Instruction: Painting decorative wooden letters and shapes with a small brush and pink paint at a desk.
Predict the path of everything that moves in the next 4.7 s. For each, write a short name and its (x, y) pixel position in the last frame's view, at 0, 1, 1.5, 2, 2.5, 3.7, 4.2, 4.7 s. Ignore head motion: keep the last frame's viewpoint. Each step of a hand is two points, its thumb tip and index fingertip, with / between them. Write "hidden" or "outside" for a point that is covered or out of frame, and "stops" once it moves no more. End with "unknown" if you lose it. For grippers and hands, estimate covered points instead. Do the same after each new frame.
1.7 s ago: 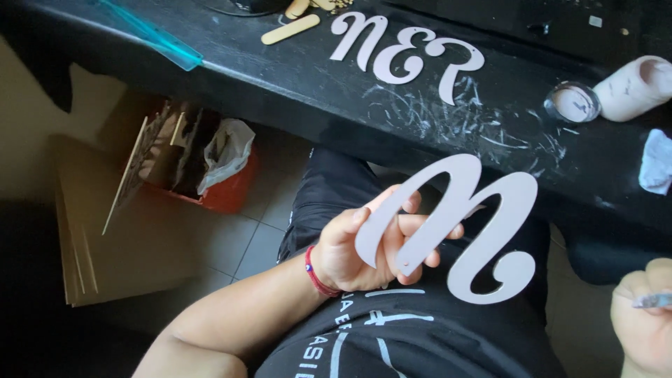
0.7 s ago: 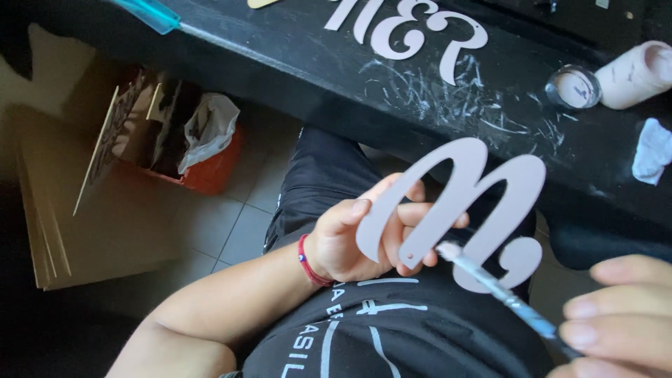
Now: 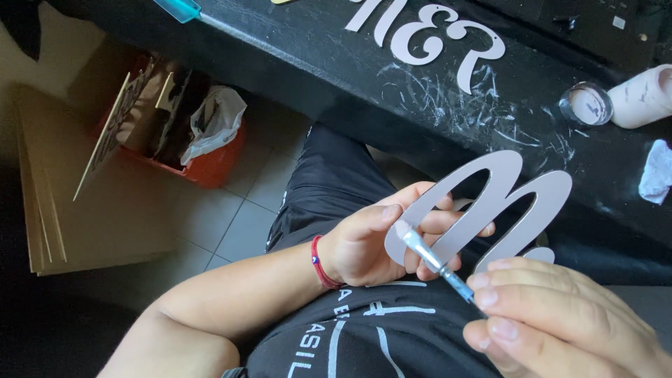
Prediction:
pink wooden letter M: (478, 215) (449, 227) (452, 227) (458, 184) (516, 92) (524, 85) stops
small blue-handled paintbrush: (467, 294) outside outside outside outside (643, 316) (629, 293) outside
left hand: (397, 209)/(450, 204) (372, 213)/(430, 205) (377, 216)/(428, 207) (422, 182)/(446, 174) (503, 68)/(513, 70) (470, 136)/(467, 118) (476, 120)/(478, 105) (527, 118)/(530, 108)
right hand: (468, 340)/(491, 323) (646, 310)/outside unknown

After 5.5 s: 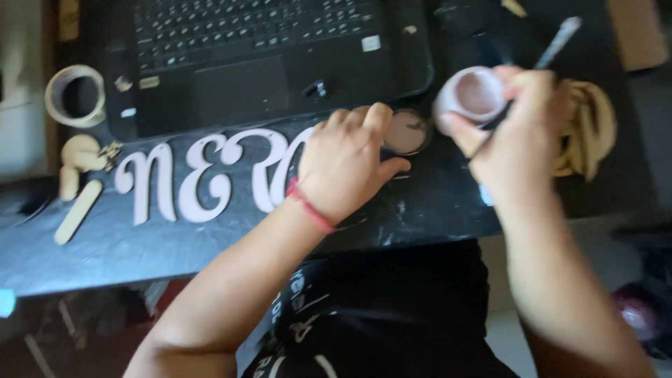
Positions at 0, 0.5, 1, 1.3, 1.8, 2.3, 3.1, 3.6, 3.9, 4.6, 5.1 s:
small blue-handled paintbrush: (522, 89) (568, 244) (564, 292) (644, 273) outside (639, 177) (572, 311) (482, 280) outside (559, 61) (660, 40)
slim curved wooden letter piece: (589, 136) (589, 136) (589, 136) (589, 136) (589, 136) (592, 135) (449, 292) (395, 280) (341, 234) (333, 232) (334, 227)
left hand: (403, 169)/(380, 128) (297, 219)/(295, 198) (296, 193)/(295, 182) (302, 190)/(299, 174) (384, 232)/(375, 237) (476, 278)/(442, 283) (425, 298)/(432, 263) (360, 284)/(361, 288) (325, 257)/(331, 252) (322, 256)/(329, 252) (321, 255)/(327, 260)
right hand: (453, 120)/(508, 93) (525, 193)/(558, 221) (525, 231)/(559, 287) unknown

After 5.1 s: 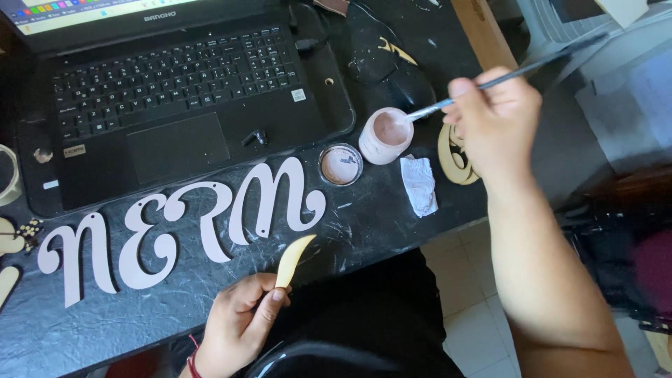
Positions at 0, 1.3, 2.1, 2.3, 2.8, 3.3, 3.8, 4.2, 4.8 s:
small blue-handled paintbrush: (496, 81) (454, 96) (507, 83) (466, 96) (445, 120) (476, 110) (480, 169) (432, 259) (421, 295)
slim curved wooden letter piece: (289, 262) (288, 248) (289, 248) (290, 249) (290, 250) (290, 250) (305, 239) (312, 242) (307, 246)
left hand: (280, 292)/(287, 296) (280, 284)/(288, 289) (282, 285)/(290, 292) (282, 285)/(289, 292) (282, 286)/(289, 291) (283, 287)/(290, 292) (300, 276)/(308, 293) (313, 277)/(313, 296) (308, 283)/(308, 301)
right hand: (453, 81)/(456, 96) (420, 100)/(427, 104) (451, 83)/(464, 98) (419, 101)/(432, 107) (404, 121)/(412, 117) (439, 102)/(445, 114) (488, 160)/(494, 162) (399, 259)/(415, 242) (391, 286)/(409, 276)

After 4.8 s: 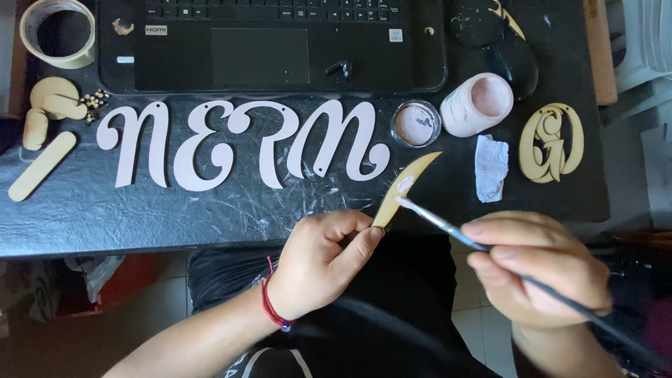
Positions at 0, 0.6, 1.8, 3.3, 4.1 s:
small blue-handled paintbrush: (514, 273) (516, 277) (516, 282) (508, 303) (529, 265)
left hand: (376, 231)/(368, 250) (376, 235)/(364, 256) (368, 242)/(357, 264) stops
right hand: (476, 256)/(506, 250) (458, 257)/(491, 252) (473, 274)/(508, 267) (464, 301)/(497, 288) (480, 268)/(521, 260)

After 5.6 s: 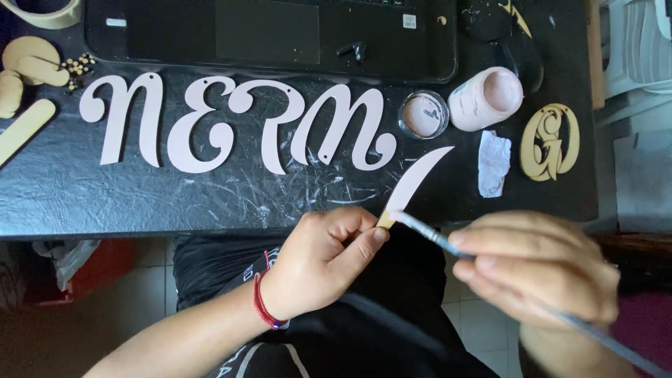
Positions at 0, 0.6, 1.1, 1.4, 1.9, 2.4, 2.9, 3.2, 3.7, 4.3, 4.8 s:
small blue-handled paintbrush: (520, 292) (542, 298) (537, 303) (605, 235) (619, 226) (629, 220) (512, 235) (486, 232) (558, 203) (511, 214) (500, 223)
slim curved wooden letter piece: (406, 186) (412, 192) (414, 196) (415, 197) (411, 197) (406, 219) (419, 233) (417, 243) (462, 243) (437, 260) (429, 269)
left hand: (380, 230)/(368, 252) (385, 236)/(369, 257) (386, 243)/(370, 264) (386, 244)/(370, 266) (382, 243)/(367, 265) (338, 211)/(344, 214) (413, 233)/(354, 231) (396, 209)/(391, 211) (395, 258)/(399, 247) (425, 272)/(433, 256) (422, 278)/(432, 263)
right hand: (455, 264)/(487, 258) (471, 273)/(507, 268) (488, 300)/(531, 289) (578, 243)/(632, 246) (617, 244)/(665, 235) (647, 281)/(638, 248) (445, 227)/(481, 221) (413, 222)/(451, 219) (513, 224)/(548, 211) (474, 240)/(506, 227) (457, 246)/(493, 232)

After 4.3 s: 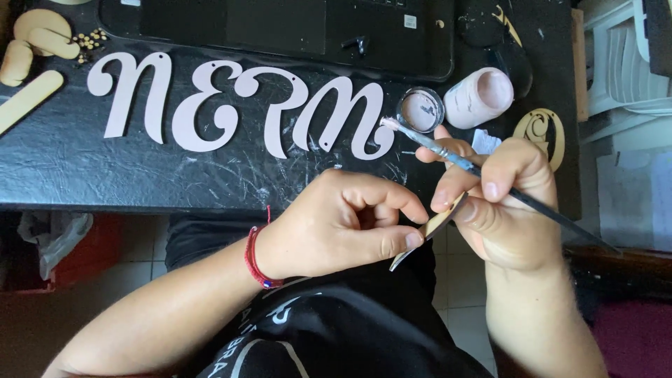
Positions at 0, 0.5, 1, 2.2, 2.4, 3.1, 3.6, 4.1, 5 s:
small blue-handled paintbrush: (499, 185) (488, 192) (565, 235) (517, 241) (530, 218) (522, 233) (541, 223) (554, 228) (512, 249)
slim curved wooden letter piece: (429, 229) (422, 238) (366, 241) (369, 246) (366, 245) (366, 248) (363, 248) (366, 245) (370, 247)
left hand: (418, 240)/(425, 226) (415, 247)/(425, 233) (354, 227)/(377, 231) (355, 234)/(383, 240) (354, 235)/(386, 238) (356, 237)/(384, 242) (353, 237)/(378, 246) (355, 236)/(381, 242) (360, 239)/(385, 245)
right hand: (464, 209)/(494, 197) (449, 215)/(481, 202) (597, 295)/(575, 255) (517, 248)/(538, 222) (548, 223)/(569, 201) (531, 242)/(551, 219) (554, 234)/(545, 210) (589, 223)/(572, 237) (516, 266)/(545, 265)

